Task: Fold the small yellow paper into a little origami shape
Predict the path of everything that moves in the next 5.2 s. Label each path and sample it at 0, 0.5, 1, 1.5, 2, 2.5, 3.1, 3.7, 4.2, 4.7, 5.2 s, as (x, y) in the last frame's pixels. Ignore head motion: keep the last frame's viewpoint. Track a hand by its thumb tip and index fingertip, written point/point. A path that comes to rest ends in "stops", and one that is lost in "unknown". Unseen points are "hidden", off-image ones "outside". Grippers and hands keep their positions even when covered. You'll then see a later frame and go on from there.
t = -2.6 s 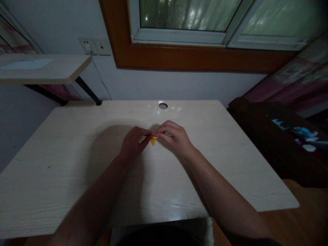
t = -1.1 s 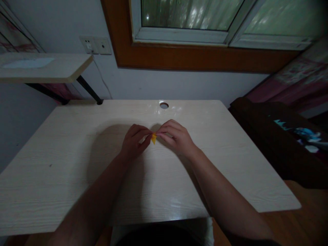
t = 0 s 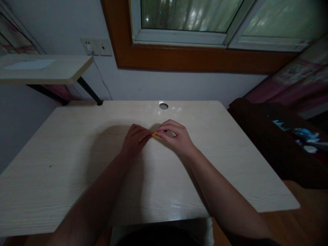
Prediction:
left hand: (152, 135)/(153, 133) (152, 135)/(153, 134) (150, 134)/(152, 132) (153, 137)/(153, 136) (151, 136)/(153, 135) (155, 143)/(155, 132) (152, 138)/(153, 135) stops

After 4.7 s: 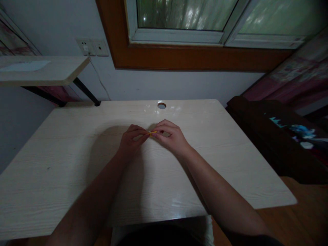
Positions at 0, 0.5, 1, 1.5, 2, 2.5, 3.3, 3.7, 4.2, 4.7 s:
small yellow origami paper: (152, 133) (151, 134) (151, 132) (149, 129) (151, 126) (148, 129) (149, 131) stops
left hand: (149, 136)/(149, 135) (150, 136)/(150, 134) (148, 135)/(149, 134) (147, 136)/(150, 133) (142, 131)/(138, 125) (148, 133)/(143, 128) (149, 134)/(147, 130) (149, 134)/(146, 130) (149, 133)/(147, 129) (148, 132)/(148, 132)
right hand: (153, 134)/(152, 132) (154, 135)/(152, 135) (154, 134)/(151, 131) (152, 132)/(152, 127) (155, 128)/(157, 124) (151, 133)/(151, 127) (152, 132)/(152, 129) (153, 131)/(154, 128) (153, 131)/(152, 130) (153, 132)/(152, 133)

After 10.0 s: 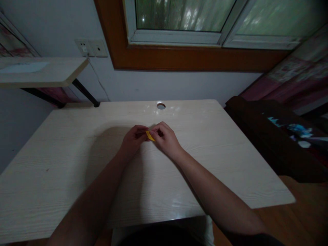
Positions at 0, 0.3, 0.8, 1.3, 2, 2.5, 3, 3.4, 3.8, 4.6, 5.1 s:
left hand: (150, 135)/(147, 130) (147, 134)/(147, 132) (152, 142)/(151, 138) (148, 137)/(147, 135) (151, 138)/(147, 135) (150, 138)/(147, 135) (150, 139)/(147, 136) (151, 141)/(147, 137) (151, 140)/(146, 139) (150, 138)/(149, 136) (147, 135)/(145, 133)

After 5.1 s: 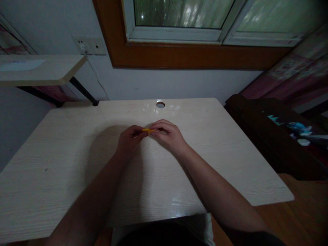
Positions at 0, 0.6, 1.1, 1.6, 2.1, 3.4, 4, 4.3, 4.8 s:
left hand: (146, 134)/(144, 132) (147, 135)/(145, 133) (147, 136)/(145, 129) (148, 136)/(147, 135) (149, 136)/(146, 133) (147, 135)/(144, 130) (148, 137)/(146, 135) stops
right hand: (152, 133)/(150, 130) (152, 135)/(148, 134) (153, 135)/(149, 135) (153, 136)/(149, 134) (153, 135)/(150, 133) (155, 132)/(152, 132) (153, 136)/(151, 133) (153, 135)/(151, 137) (151, 135)/(151, 137)

